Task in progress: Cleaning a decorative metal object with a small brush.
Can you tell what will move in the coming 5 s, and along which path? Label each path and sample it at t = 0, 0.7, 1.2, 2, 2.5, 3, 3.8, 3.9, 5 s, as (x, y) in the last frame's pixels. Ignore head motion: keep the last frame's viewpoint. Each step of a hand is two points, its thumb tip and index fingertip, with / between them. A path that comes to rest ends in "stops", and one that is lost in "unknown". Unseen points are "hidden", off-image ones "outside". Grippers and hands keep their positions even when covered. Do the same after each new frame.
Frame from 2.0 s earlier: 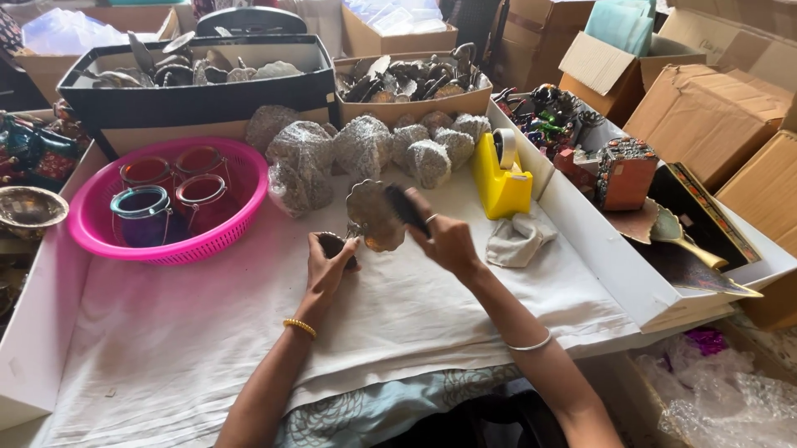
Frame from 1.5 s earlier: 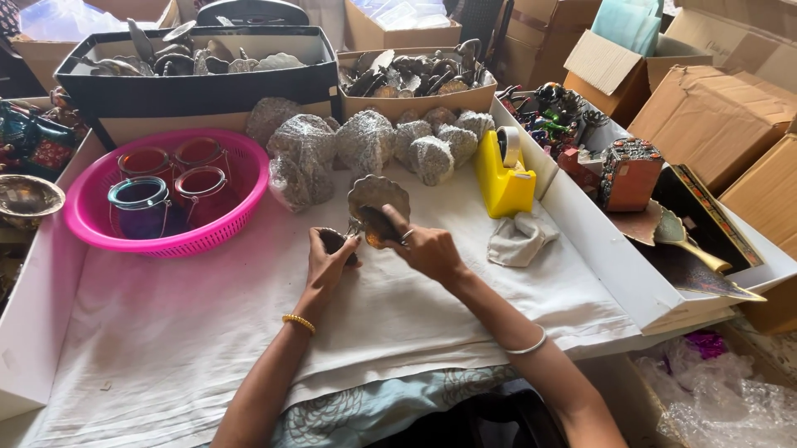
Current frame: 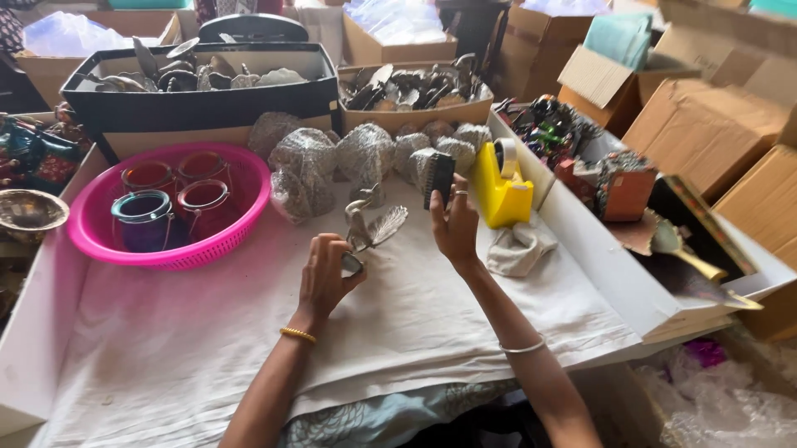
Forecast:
silver peacock-shaped metal ornament: (365, 234) (363, 245) (352, 237) (383, 243) (360, 238) (360, 246) stops
small black brush: (440, 180) (389, 235) (370, 240) (415, 220) (372, 255) (378, 264) (391, 242) (391, 237) (376, 240)
left hand: (366, 263)/(343, 245) (374, 276)/(354, 233) (376, 257)/(332, 214) (377, 258)/(385, 217) (375, 249)/(361, 230) stops
right hand: (434, 194)/(445, 176) (392, 246)/(398, 222) (379, 253)/(376, 226) (401, 242)/(403, 223) (383, 255)/(383, 229) (378, 265)/(393, 249) (392, 252)/(399, 235) (389, 252)/(397, 232) (377, 257)/(380, 228)

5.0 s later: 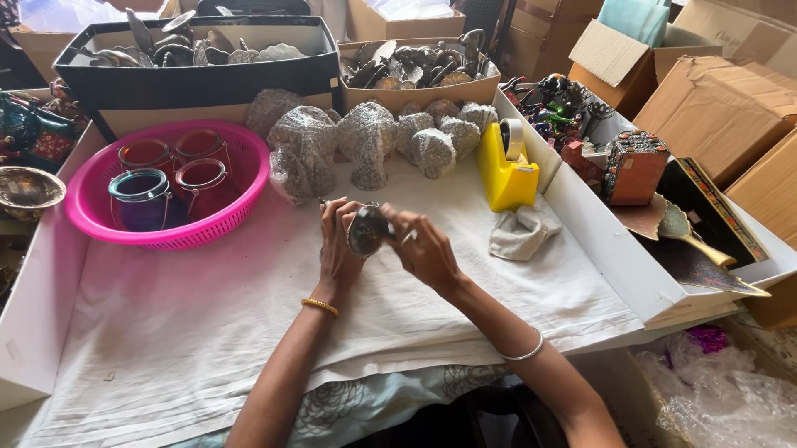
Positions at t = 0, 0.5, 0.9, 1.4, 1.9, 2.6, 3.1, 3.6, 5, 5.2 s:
small black brush: (377, 225) (367, 228) (373, 232) (380, 229) (374, 252) (393, 241) (392, 236) (375, 255) (388, 231) (396, 219)
left hand: (378, 235)/(364, 213) (380, 235)/(365, 210) (380, 237)/(368, 214) (379, 235)/(364, 212) (377, 232)/(367, 214) (375, 229)/(362, 211) (374, 231)/(369, 212) (374, 230)/(365, 216) (383, 244)/(379, 219) (381, 240)/(376, 219)
right hand: (379, 242)/(382, 212) (377, 237)/(380, 215) (372, 245)/(377, 222) (376, 249)/(382, 218) (380, 260)/(378, 232) (394, 257)/(385, 231) (398, 243)/(391, 219) (382, 264)/(378, 240) (382, 245)/(385, 210) (393, 232)/(402, 200)

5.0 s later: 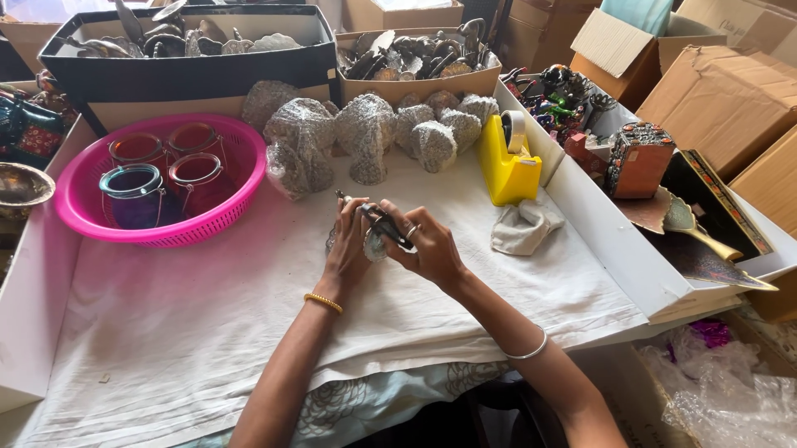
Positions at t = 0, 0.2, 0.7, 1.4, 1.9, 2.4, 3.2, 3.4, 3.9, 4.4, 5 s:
silver peacock-shaped metal ornament: (369, 235) (369, 232) (368, 231) (369, 225) (369, 235) (365, 229) (356, 223) stops
small black brush: (389, 228) (396, 215) (393, 216) (365, 261) (392, 228) (393, 216) (389, 232) (398, 216) (368, 249) (378, 224) (388, 232)
left hand: (383, 240)/(379, 215) (381, 236)/(376, 214) (381, 233)/(371, 211) (385, 233)/(376, 214) (382, 237)/(374, 216) (382, 236)/(374, 212) (378, 228)/(364, 208) stops
right hand: (382, 242)/(385, 206) (394, 228)/(403, 195) (397, 226)/(404, 195) (374, 266)/(364, 236) (385, 249)/(386, 218) (387, 234)/(391, 201) (391, 231)/(400, 213) (389, 230)/(404, 208) (374, 259)/(372, 235) (383, 238)/(384, 218) (381, 243)/(384, 222)

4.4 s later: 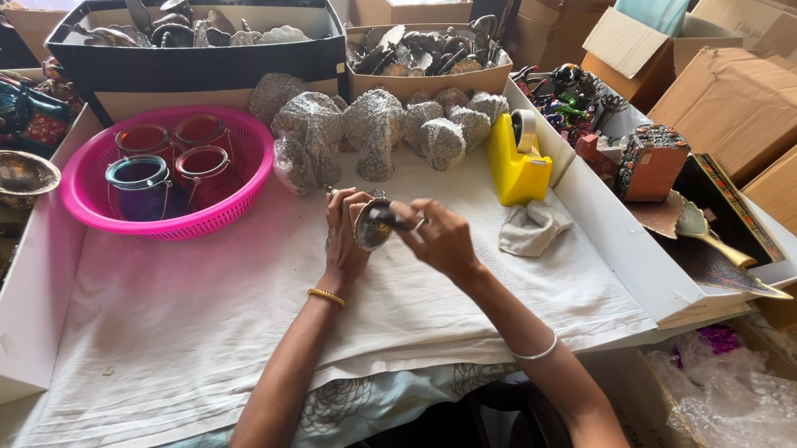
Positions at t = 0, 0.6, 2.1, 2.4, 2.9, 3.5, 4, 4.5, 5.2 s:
small black brush: (387, 220) (396, 228) (397, 205) (383, 218) (404, 193) (389, 231) (376, 248) (376, 249) (399, 243)
left hand: (386, 224)/(375, 204) (384, 224)/(373, 204) (337, 195)/(363, 185) (353, 211)/(358, 202) (352, 213)/(354, 202) (327, 206)/(339, 208) (325, 203)/(337, 208) (335, 202)/(360, 194) (325, 201)/(337, 198)
right hand: (392, 234)/(394, 214) (390, 239)/(393, 218) (393, 223)/(395, 193) (396, 225)/(394, 200) (405, 210)/(410, 183) (399, 242)/(387, 219) (394, 255)/(377, 232) (393, 259)/(375, 236) (410, 242)/(394, 234)

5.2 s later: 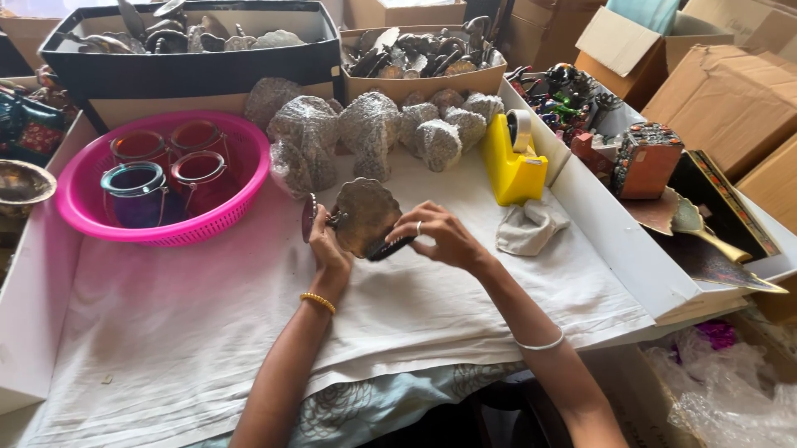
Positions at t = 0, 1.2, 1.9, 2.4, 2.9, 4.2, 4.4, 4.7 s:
small black brush: (392, 245) (410, 204) (390, 215) (391, 187) (388, 197) (370, 251) (389, 228) (400, 219)
left hand: (318, 205)/(331, 201) (317, 207)/(328, 213) (320, 204)/(328, 209) (326, 204)/(343, 199) (326, 204)/(347, 198) (320, 200)/(348, 197) (320, 202)/(348, 198) (342, 205)/(338, 210)
right hand: (404, 245)/(388, 236) (412, 225)/(412, 197) (398, 228)/(399, 197) (399, 213)/(400, 181) (389, 221)/(399, 183) (388, 260)/(366, 233) (411, 239)/(390, 213) (402, 235)/(393, 202)

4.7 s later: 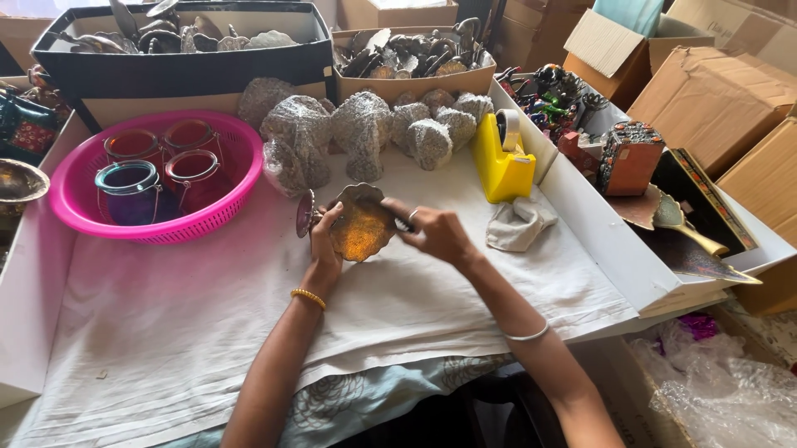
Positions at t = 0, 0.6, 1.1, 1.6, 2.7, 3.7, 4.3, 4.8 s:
silver peacock-shaped metal ornament: (351, 221) (365, 229) (390, 233) (392, 195) (364, 194) stops
small black brush: (392, 218) (428, 186) (409, 197) (434, 183) (405, 187) (397, 213) (404, 210) (405, 213)
left hand: (335, 204)/(331, 209) (378, 237)/(366, 200) (384, 240)/(401, 232) (402, 241)/(370, 213) (370, 233)/(343, 215) stops
right hand: (395, 233)/(385, 200) (425, 197)/(426, 192) (419, 207)/(407, 206) (434, 197)/(428, 189) (410, 205)/(417, 181) (411, 223)/(408, 198) stops

